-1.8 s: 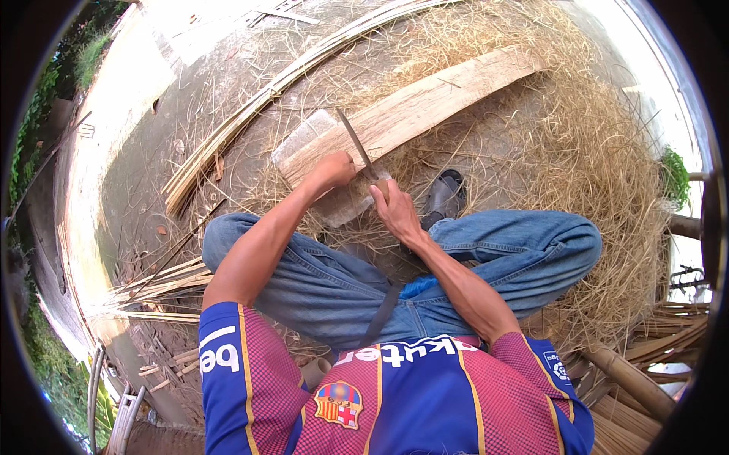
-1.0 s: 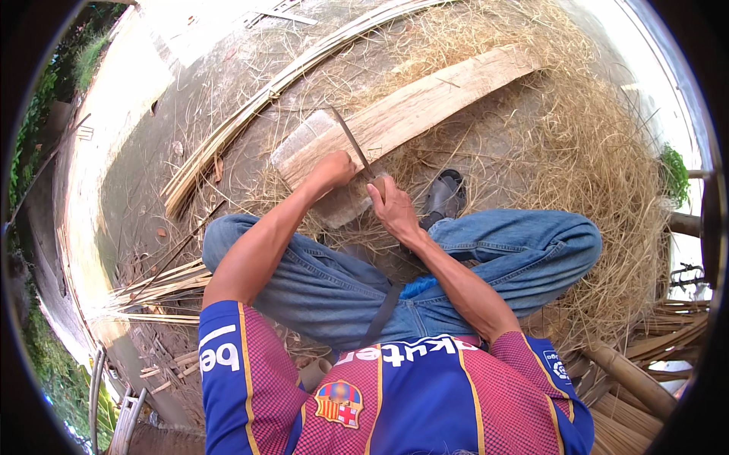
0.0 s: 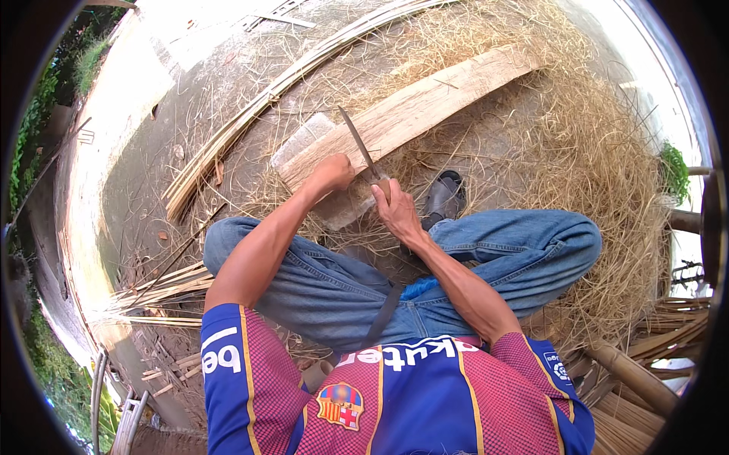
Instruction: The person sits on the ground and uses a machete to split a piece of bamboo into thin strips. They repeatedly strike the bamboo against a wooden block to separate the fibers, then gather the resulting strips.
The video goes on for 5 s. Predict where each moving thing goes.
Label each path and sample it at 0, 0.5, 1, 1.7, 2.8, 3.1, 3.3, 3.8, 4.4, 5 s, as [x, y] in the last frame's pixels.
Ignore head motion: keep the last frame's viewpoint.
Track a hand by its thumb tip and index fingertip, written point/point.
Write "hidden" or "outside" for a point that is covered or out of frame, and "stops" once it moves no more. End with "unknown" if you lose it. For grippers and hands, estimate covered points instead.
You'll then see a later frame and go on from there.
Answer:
left hand: [348, 170]/[344, 176] [348, 172]/[342, 175] [351, 178]/[346, 178] [351, 170]/[350, 180] [351, 170]/[349, 175] [352, 168]/[349, 173] [352, 167]/[350, 173] [349, 166]/[348, 174] [354, 160]/[352, 164] [344, 138]/[340, 141]

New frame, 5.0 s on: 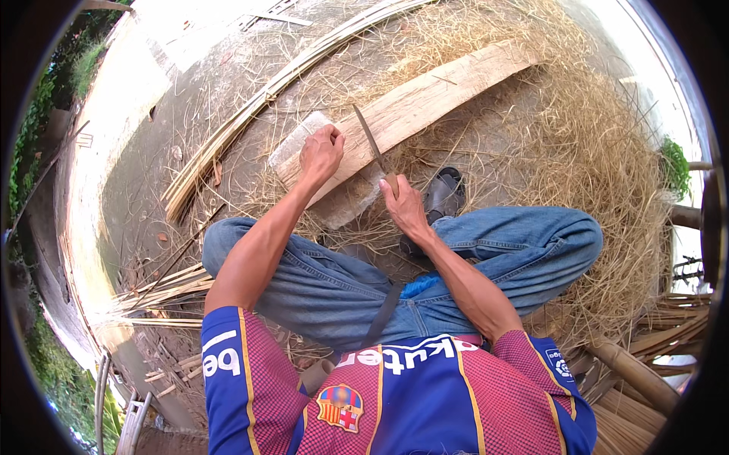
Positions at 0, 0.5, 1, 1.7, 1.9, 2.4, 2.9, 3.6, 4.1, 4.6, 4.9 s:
machete with wooden handle: [376, 152] [436, 136] [465, 118] [485, 117] [489, 134] [460, 142] [455, 139] [392, 135] [377, 141] [378, 135] [376, 146]
left hand: [342, 136]/[338, 139] [345, 127]/[337, 122] [387, 166]/[383, 165] [348, 137]/[342, 139] [358, 144]/[351, 145] [362, 149]/[356, 150] [380, 143]/[374, 146] [316, 177]/[311, 186] [307, 188]/[305, 195] [319, 184]/[314, 193] [320, 183]/[316, 193]
right hand: [383, 182]/[393, 188] [426, 157]/[423, 173] [462, 126]/[461, 136] [474, 135]/[475, 142] [468, 134]/[470, 138] [447, 143]/[448, 148] [440, 136]/[433, 135] [399, 167]/[410, 172] [389, 171]/[402, 175] stops

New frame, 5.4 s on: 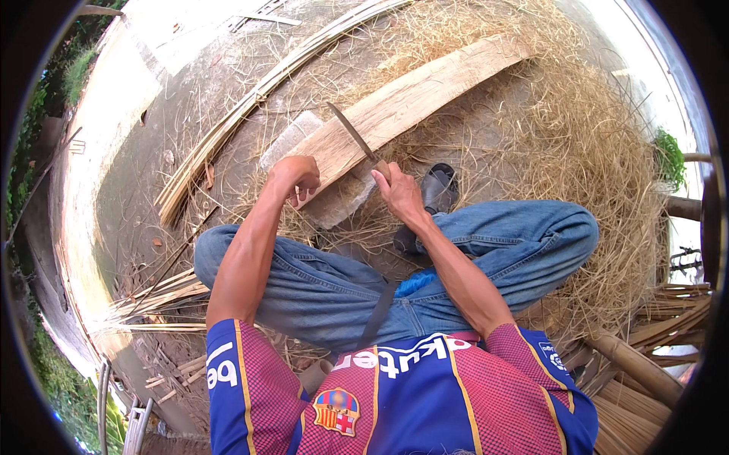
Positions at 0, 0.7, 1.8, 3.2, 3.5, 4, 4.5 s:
machete with wooden handle: [363, 146] [367, 128] [368, 130] [361, 150] [362, 134] [360, 138] [358, 142]
left hand: [314, 184]/[310, 193] [319, 185]/[316, 192] [317, 185]/[313, 191] [324, 182]/[320, 188] [332, 173]/[322, 184] stops

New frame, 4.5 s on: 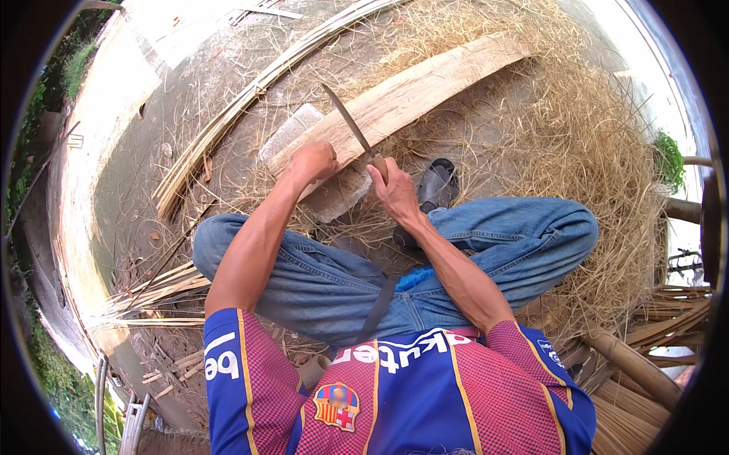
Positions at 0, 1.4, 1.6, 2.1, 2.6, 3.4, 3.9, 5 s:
left hand: [334, 163]/[325, 172] [333, 164]/[327, 175] [334, 164]/[333, 172] [335, 161]/[329, 172] [339, 158]/[332, 165] [341, 159]/[332, 167] [321, 174]/[319, 180] [323, 179]/[321, 187]

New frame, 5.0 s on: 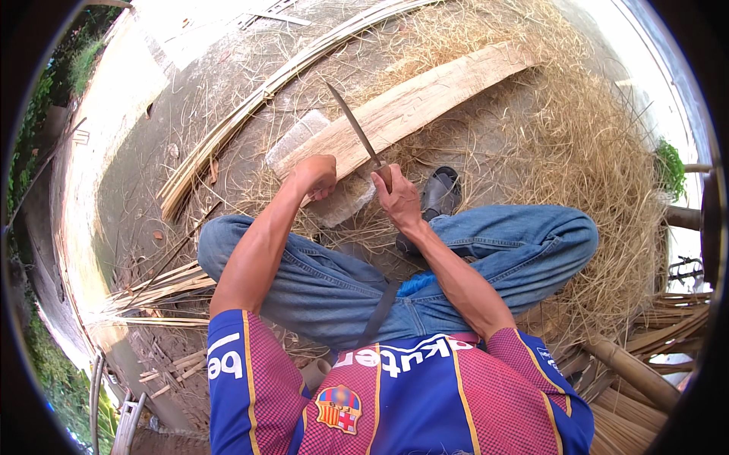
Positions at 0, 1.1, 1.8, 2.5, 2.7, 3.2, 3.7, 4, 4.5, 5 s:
machete with wooden handle: [364, 140] [357, 155] [357, 150] [357, 151] [366, 136] [365, 135] [367, 135] [358, 155] [366, 135] [357, 145]
left hand: [328, 184]/[326, 192] [337, 172]/[336, 180] [339, 174]/[334, 183] [334, 177]/[331, 186] [337, 177]/[334, 185] [341, 172]/[334, 183] [345, 170]/[334, 181] [344, 172]/[335, 182] stops

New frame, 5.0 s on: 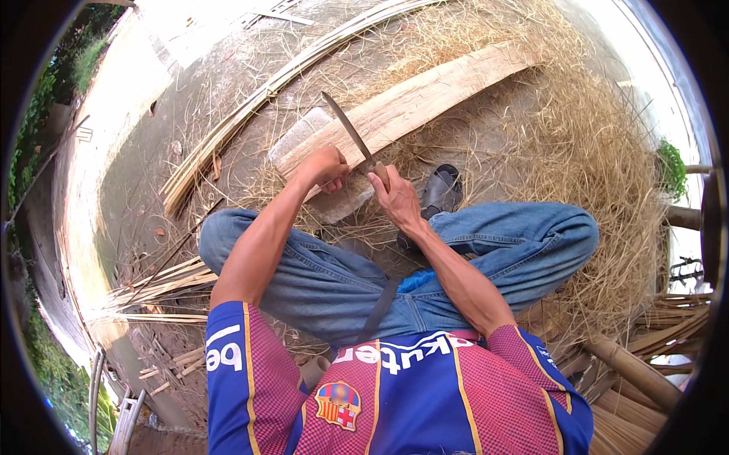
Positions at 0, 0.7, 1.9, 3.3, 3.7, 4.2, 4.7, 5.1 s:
machete with wooden handle: [359, 142] [366, 140] [383, 130] [364, 140] [367, 143] [354, 153] [361, 140] [358, 139]
right hand: [371, 177]/[384, 178] [373, 174]/[379, 176] [386, 162]/[395, 167] [374, 176]/[386, 176] [377, 177]/[389, 178] [370, 183]/[383, 181] [371, 176]/[384, 177] [366, 176]/[379, 177]

